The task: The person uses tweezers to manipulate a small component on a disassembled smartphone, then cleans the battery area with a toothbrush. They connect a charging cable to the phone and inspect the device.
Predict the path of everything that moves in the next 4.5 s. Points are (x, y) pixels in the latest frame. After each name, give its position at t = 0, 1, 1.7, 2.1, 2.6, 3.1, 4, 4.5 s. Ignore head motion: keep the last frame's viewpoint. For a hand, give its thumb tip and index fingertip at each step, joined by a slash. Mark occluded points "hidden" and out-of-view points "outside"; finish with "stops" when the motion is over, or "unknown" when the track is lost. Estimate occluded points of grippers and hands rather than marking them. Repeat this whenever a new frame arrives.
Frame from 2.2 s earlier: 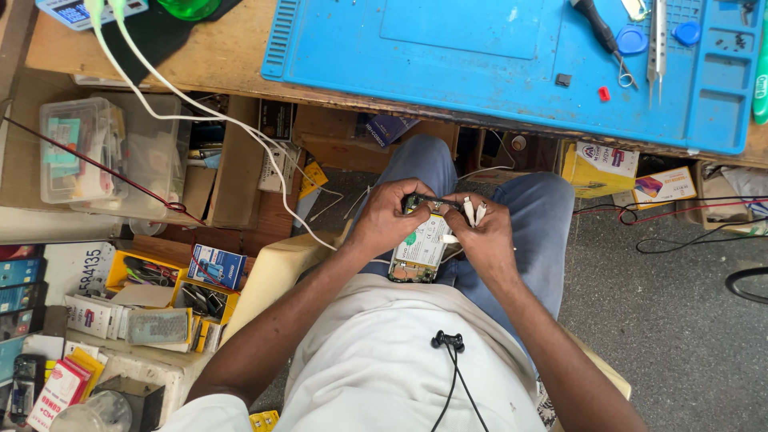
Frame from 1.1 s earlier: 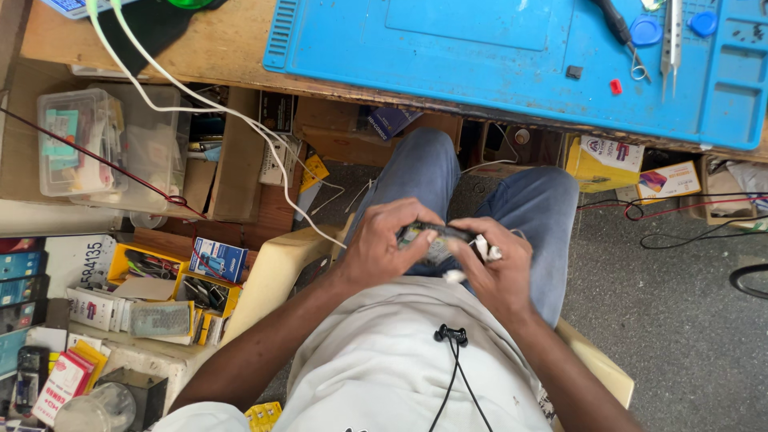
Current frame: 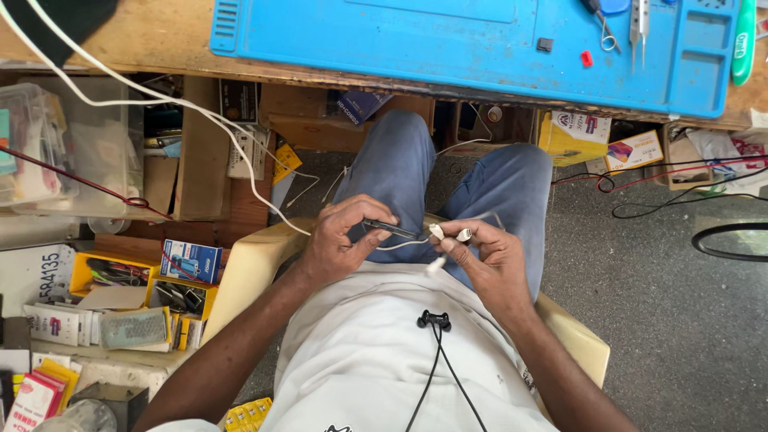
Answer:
black smartphone with open back: (389, 228) (406, 226) (424, 225) (430, 227) (438, 227) (474, 181) outside outside
white multi-head charging cable: (439, 241) (449, 235) (459, 227) (463, 227) (480, 231) (470, 331) (497, 158) (488, 136)
left hand: (390, 233)/(388, 222) (421, 235)/(421, 223) (439, 238)/(442, 225) (446, 236)/(446, 225) (434, 243)/(446, 217) (461, 215)/(450, 226) (470, 45)/outside (459, 48)/(457, 25)
right hand: (443, 242)/(437, 226) (458, 245)/(440, 229) (473, 245)/(468, 235) (484, 245)/(471, 229) (481, 234)/(477, 223) (480, 229)/(472, 197) (524, 38)/outside (496, 56)/(505, 11)

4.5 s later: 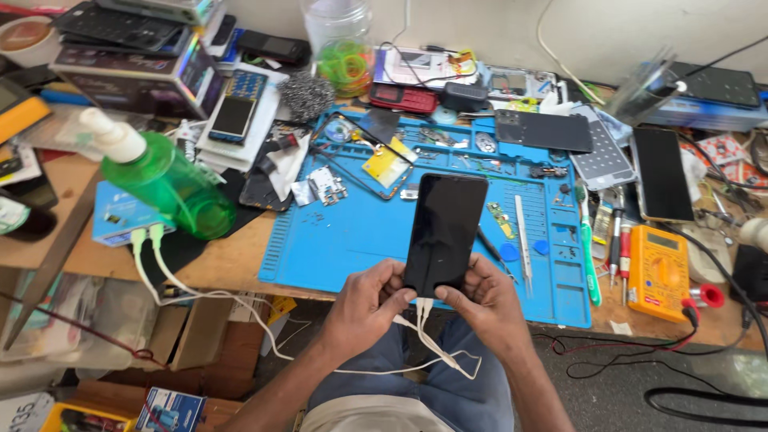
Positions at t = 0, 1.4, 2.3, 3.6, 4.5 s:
black smartphone with open back: (445, 235) (482, 214) (435, 240) (385, 252) (373, 264)
white multi-head charging cable: (437, 350) (435, 348) (419, 358) (381, 374) (375, 386)
left hand: (413, 293)/(412, 276) (393, 334)/(407, 318) (408, 341)/(416, 328) (364, 298)/(365, 282) (356, 304)/(357, 288)
right hand: (439, 292)/(442, 264) (460, 271)/(469, 249) (431, 295)/(434, 266) (471, 293)/(472, 279) (507, 260)/(506, 251)

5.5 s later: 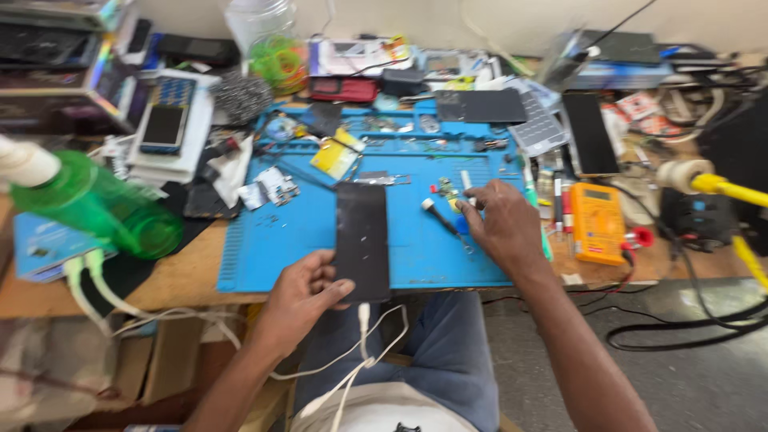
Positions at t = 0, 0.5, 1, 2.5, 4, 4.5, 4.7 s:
black smartphone with open back: (362, 242) (372, 234) (397, 220) (404, 214) (405, 218) (390, 230) (373, 242)
white multi-head charging cable: (366, 361) (374, 350) (396, 329) (402, 321) (402, 322) (406, 332) (409, 348)
left hand: (349, 283)/(345, 258) (358, 281)/(357, 256) (382, 273)/(376, 241) (366, 43)/(345, 31) (388, 260)/(383, 253) (377, 231)/(366, 192) (376, 224)/(376, 205)
right hand: (461, 206)/(468, 195) (457, 197)/(468, 189) (413, 267)/(407, 243) (419, 258)/(415, 237) (418, 262)/(414, 243) (406, 273)/(412, 253) (402, 288)/(402, 265)

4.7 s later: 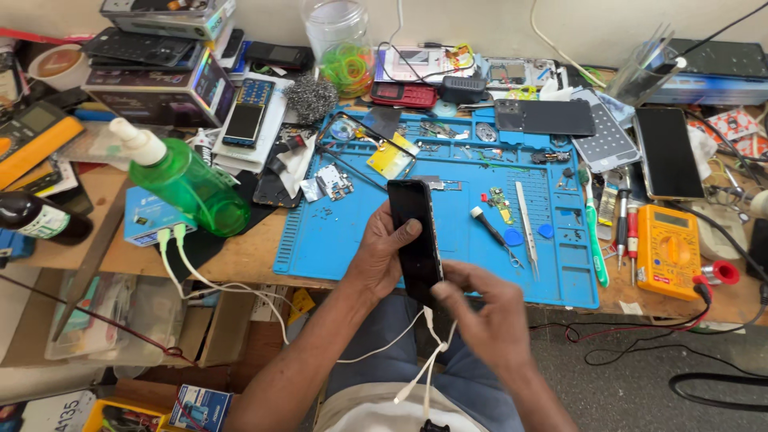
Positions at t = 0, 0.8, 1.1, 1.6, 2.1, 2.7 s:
black smartphone with open back: (415, 240) (419, 256) (419, 256) (424, 255) (439, 242) (418, 248)
white multi-head charging cable: (440, 347) (434, 354) (435, 352) (434, 353) (440, 354) (416, 361)
left hand: (419, 222)/(421, 204) (418, 239)/(421, 215) (421, 241)/(422, 218) (427, 240)/(428, 216) (390, 209)/(406, 187) (317, 266)/(318, 240)
right hand: (439, 288)/(441, 265) (446, 264)/(442, 260) (448, 264)/(445, 260) (452, 262)/(452, 259) (460, 274)/(459, 255) (435, 294)/(437, 249)

